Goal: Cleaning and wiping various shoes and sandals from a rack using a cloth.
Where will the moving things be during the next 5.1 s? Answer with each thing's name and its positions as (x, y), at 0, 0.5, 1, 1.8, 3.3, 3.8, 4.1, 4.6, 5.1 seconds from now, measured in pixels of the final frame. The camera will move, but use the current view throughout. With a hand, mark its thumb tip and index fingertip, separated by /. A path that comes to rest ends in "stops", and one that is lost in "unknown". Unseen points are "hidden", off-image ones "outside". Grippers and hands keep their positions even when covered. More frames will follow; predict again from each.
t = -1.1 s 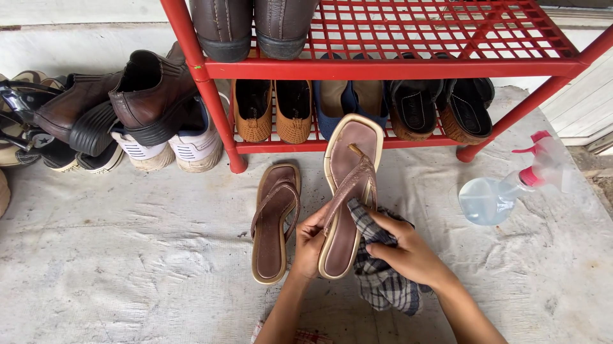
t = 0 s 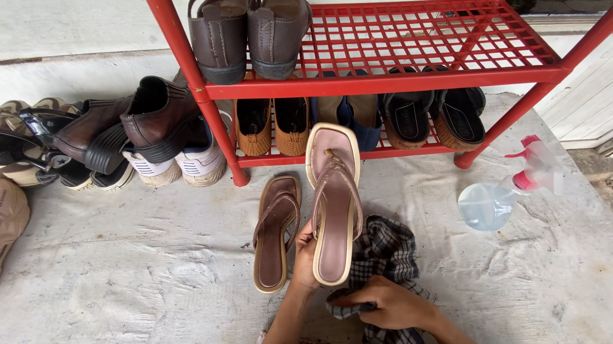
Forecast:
mauve heeled thong sandal: (334, 203) (325, 204) (373, 194) (395, 21) (381, 25) stops
mauve heeled thong sandal: (275, 232) (275, 232) (275, 232) (275, 232) (318, 229) (331, 199) (345, 200) (329, 189) (322, 187)
dark plaid cloth: (383, 268) (380, 264) (375, 329) (375, 329) (386, 280) (383, 270) (394, 242) (384, 250) (385, 262)
left hand: (329, 230)/(332, 212) (321, 229)/(322, 210) (360, 223)/(354, 192) (267, 204)/(246, 197) (282, 231)/(306, 207) (298, 195)/(333, 191) (313, 193)/(345, 198) (299, 190)/(334, 180) (293, 193)/(331, 184)
right hand: (366, 310)/(337, 297) (360, 320)/(338, 300) (354, 300)/(404, 243) (384, 59)/(403, 34) (417, 243)/(403, 248) (390, 259)/(380, 229) (358, 231)/(341, 208) (360, 262)/(335, 241) (362, 285)/(340, 260)

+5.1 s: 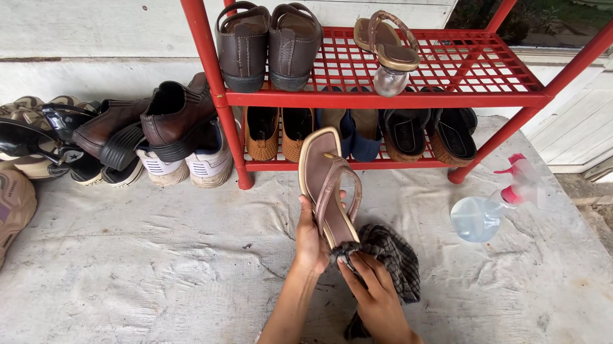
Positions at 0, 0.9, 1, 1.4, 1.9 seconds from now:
mauve heeled thong sandal: (328, 191) (358, 204) (350, 201) (316, 196) (338, 192)
dark plaid cloth: (385, 263) (403, 242) (402, 244) (398, 271) (402, 253)
left hand: (300, 196)/(335, 189) (335, 209)/(366, 209) (322, 205)/(356, 203) (283, 197)/(319, 179) (305, 201)/(340, 189)
right hand: (360, 286)/(341, 261) (363, 239)/(350, 217) (358, 254)/(348, 230) (397, 288)/(377, 267) (358, 242)/(347, 211)

